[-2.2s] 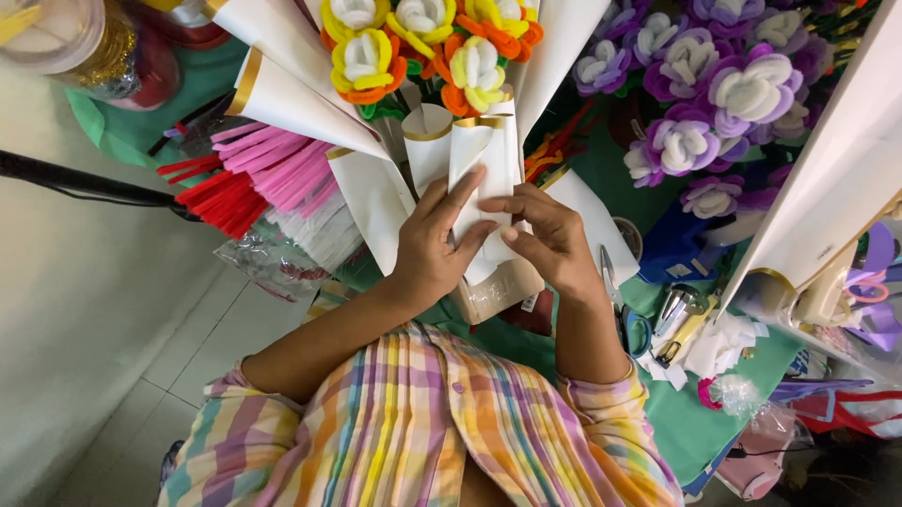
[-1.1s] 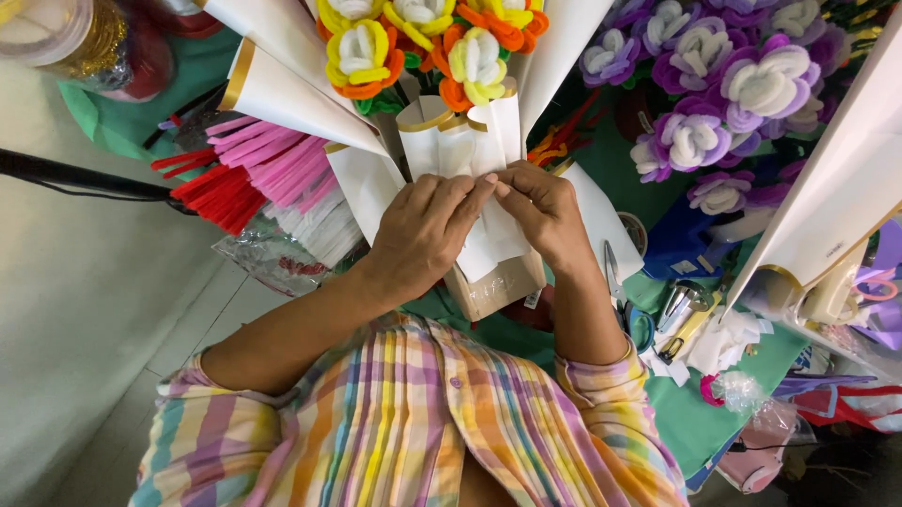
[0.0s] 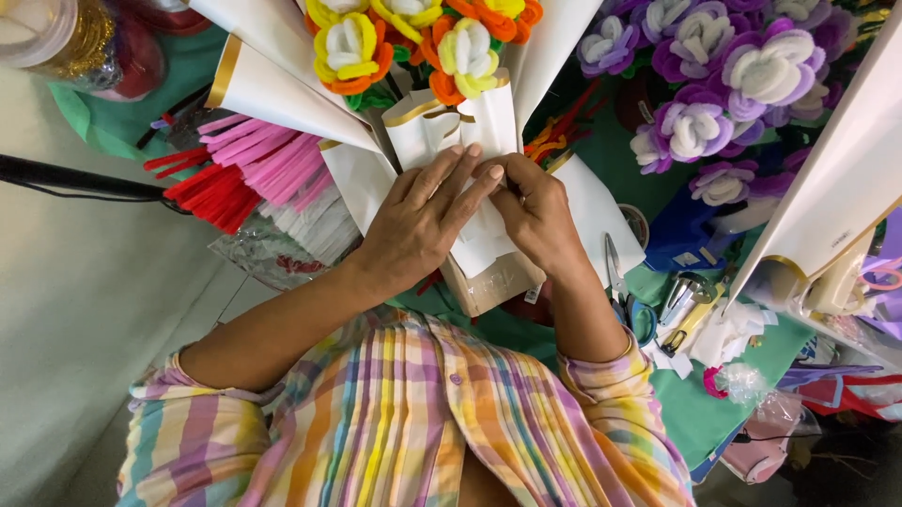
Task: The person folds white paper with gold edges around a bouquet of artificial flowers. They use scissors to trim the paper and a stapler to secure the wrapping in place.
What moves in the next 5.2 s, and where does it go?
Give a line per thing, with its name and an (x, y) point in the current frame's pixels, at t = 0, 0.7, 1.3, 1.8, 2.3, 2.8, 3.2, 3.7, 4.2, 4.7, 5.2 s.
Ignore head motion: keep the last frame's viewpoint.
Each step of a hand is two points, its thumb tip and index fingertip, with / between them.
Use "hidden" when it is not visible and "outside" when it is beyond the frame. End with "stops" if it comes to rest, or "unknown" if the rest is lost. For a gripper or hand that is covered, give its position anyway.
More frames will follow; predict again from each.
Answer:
left hand: (463, 200)/(499, 169) (467, 204)/(501, 173) (474, 204)/(494, 173) (477, 201)/(487, 165) (474, 204)/(487, 164) (473, 206)/(486, 164) (483, 211)/(486, 162) (480, 213)/(488, 160) (483, 215)/(485, 160) (471, 204)/(481, 165) (473, 170)/(468, 110)
right hand: (496, 183)/(481, 173) (494, 191)/(501, 174) (498, 195)/(511, 202) (493, 190)/(502, 195) (502, 197)/(514, 213) (501, 206)/(513, 228) (501, 206)/(509, 228) (504, 201)/(513, 205) (495, 215)/(492, 191) (480, 219)/(478, 187) (475, 223)/(478, 188)

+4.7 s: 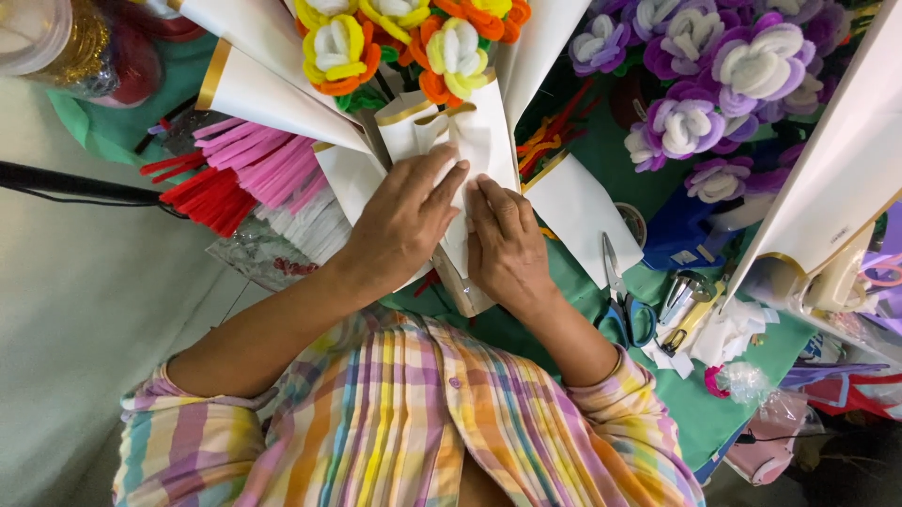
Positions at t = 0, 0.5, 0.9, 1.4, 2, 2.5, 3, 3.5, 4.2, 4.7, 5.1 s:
left hand: (463, 203)/(472, 164) (464, 168)/(455, 109) (444, 180)/(448, 102) (445, 181)/(429, 92) (445, 184)/(426, 101) (431, 159)/(411, 99) (501, 239)/(502, 173) (491, 235)/(485, 151) (448, 157)/(467, 114) (424, 130)/(428, 124) (419, 136)/(438, 127)
right hand: (473, 218)/(471, 186) (469, 222)/(471, 187) (475, 220)/(475, 180) (475, 214)/(476, 170) (474, 211)/(469, 168) (461, 216)/(456, 170) (450, 216)/(453, 183) (452, 219)/(457, 173) (457, 218)/(463, 175) (454, 220)/(461, 174) (454, 225)/(466, 176)

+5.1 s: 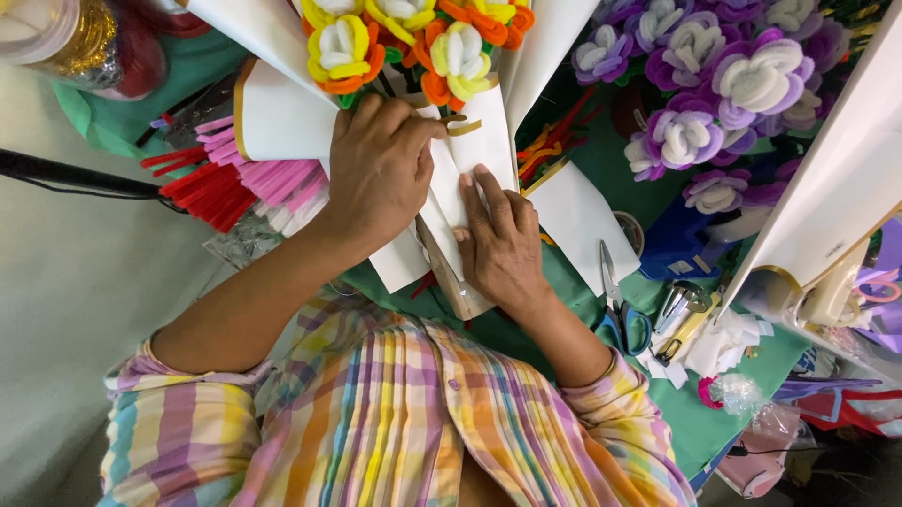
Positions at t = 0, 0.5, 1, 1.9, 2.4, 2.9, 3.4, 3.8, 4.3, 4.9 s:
folded white paper with gold edge: (465, 190) (461, 178) (465, 184) (474, 188) (471, 186) (470, 186) (467, 186) (467, 186) (468, 190) (493, 210)
yellow and orange flower bouquet in white wrapping: (399, 79) (401, 78) (404, 78) (401, 78) (403, 79) (403, 80) (402, 81) (401, 80) (400, 81) (389, 103)
left hand: (422, 141)/(441, 133) (494, 256)/(494, 207) (484, 278)/(486, 178) (496, 270)/(481, 165) (491, 269)/(487, 175) (489, 270)/(487, 175) (489, 268)/(486, 173) (490, 270)/(486, 174) (489, 274)/(490, 184) (491, 295)/(519, 230)
right hand: (455, 230)/(468, 181) (459, 221)/(462, 180) (458, 225)/(469, 176) (506, 244)/(488, 210) (482, 239)/(475, 205) (514, 212)/(512, 175) (497, 225)/(477, 210) (490, 217)/(473, 212) (497, 210)/(482, 210) (526, 253)/(506, 256)

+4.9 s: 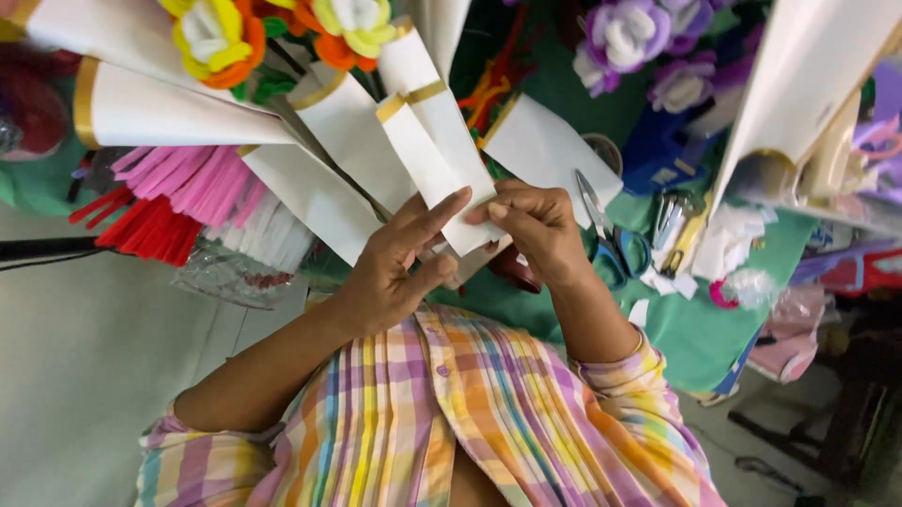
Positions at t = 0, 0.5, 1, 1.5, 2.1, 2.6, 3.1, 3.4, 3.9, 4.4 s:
folded white paper with gold edge: (440, 169) (471, 198) (451, 190) (462, 203) (483, 185) (529, 193) (522, 190) (547, 204) (531, 214) (532, 231)
small metal stapler: (667, 220) (667, 220) (667, 220) (667, 220) (667, 220) (672, 209) (684, 215) (699, 239) (608, 283) (596, 270)
small dark red plastic pot: (517, 268) (517, 268) (517, 268) (596, 134) (598, 101) stops
left hand: (456, 260)/(468, 183) (470, 244)/(485, 203) (459, 232)/(466, 196) (471, 243)/(474, 203) (491, 227)/(496, 188) (527, 241)/(536, 204) (518, 237)/(526, 200) (534, 239)/(544, 202) (533, 261)/(541, 221) (522, 282)/(544, 257)
right hand: (489, 204)/(471, 213) (510, 247)/(491, 257) (534, 309)/(541, 252) (634, 133)/(628, 115) (604, 169)/(610, 152) (653, 222)/(689, 226) (677, 241)/(703, 229) (703, 273)/(734, 251) (584, 300)/(612, 289) (589, 302)/(608, 284)

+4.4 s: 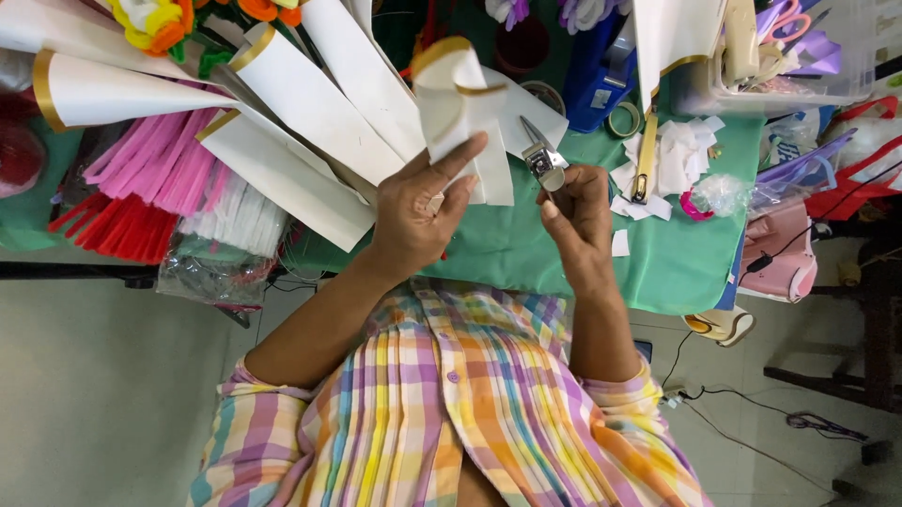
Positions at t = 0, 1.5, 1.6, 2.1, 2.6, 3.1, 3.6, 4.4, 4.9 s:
folded white paper with gold edge: (464, 120) (492, 148) (491, 146) (481, 154) (473, 151) (480, 153) (467, 150) (469, 151) (464, 157)
small metal stapler: (547, 172) (519, 208) (519, 208) (513, 209) (505, 207) (512, 207) (507, 202) (503, 194) (501, 195)
left hand: (471, 179)/(480, 138) (496, 198)/(501, 177) (496, 200)/(500, 183) (489, 202)/(500, 177) (496, 200)/(505, 175) (501, 205)/(503, 179) (497, 208)/(497, 169) (473, 231)/(373, 162) (476, 202)/(470, 162)
right hand: (547, 201)/(561, 181) (521, 223)/(525, 162) (515, 219)/(507, 185) (515, 214)/(506, 197) (501, 211)/(510, 203) (505, 213)/(509, 202) (509, 200)/(502, 196) (504, 195)/(500, 195) (497, 198)/(507, 202)

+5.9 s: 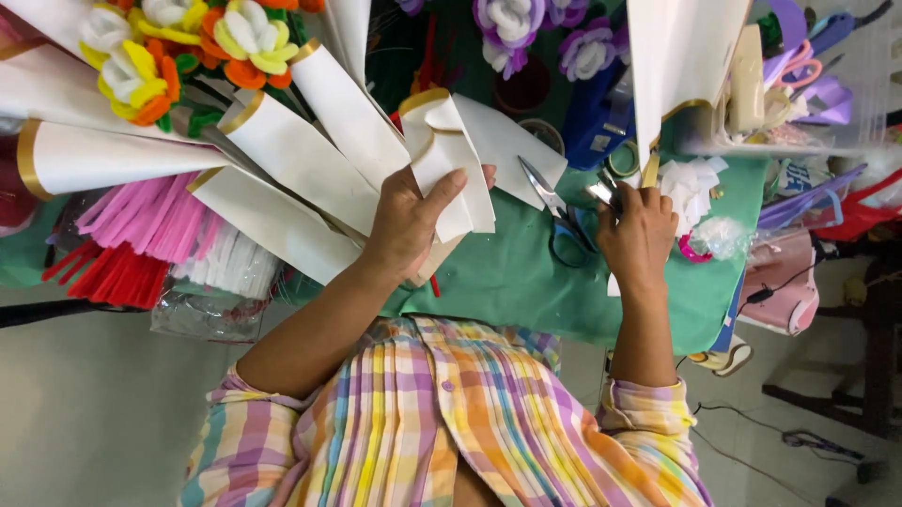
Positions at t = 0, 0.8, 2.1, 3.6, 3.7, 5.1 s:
folded white paper with gold edge: (448, 162) (369, 149) (326, 151) (327, 139) stops
yellow and orange flower bouquet in white wrapping: (206, 104) (206, 104) (217, 86) (219, 96) (220, 99) (193, 97)
left hand: (470, 164)/(474, 161) (338, 202)/(299, 141) (401, 216)/(359, 160) (390, 203)/(362, 151) (391, 206)/(365, 154) (398, 207)/(366, 155)
right hand: (600, 210)/(618, 191) (411, 170)/(399, 153) (346, 133)/(318, 108) (369, 153)/(344, 130) (370, 155)/(347, 130) (398, 165)/(382, 134)

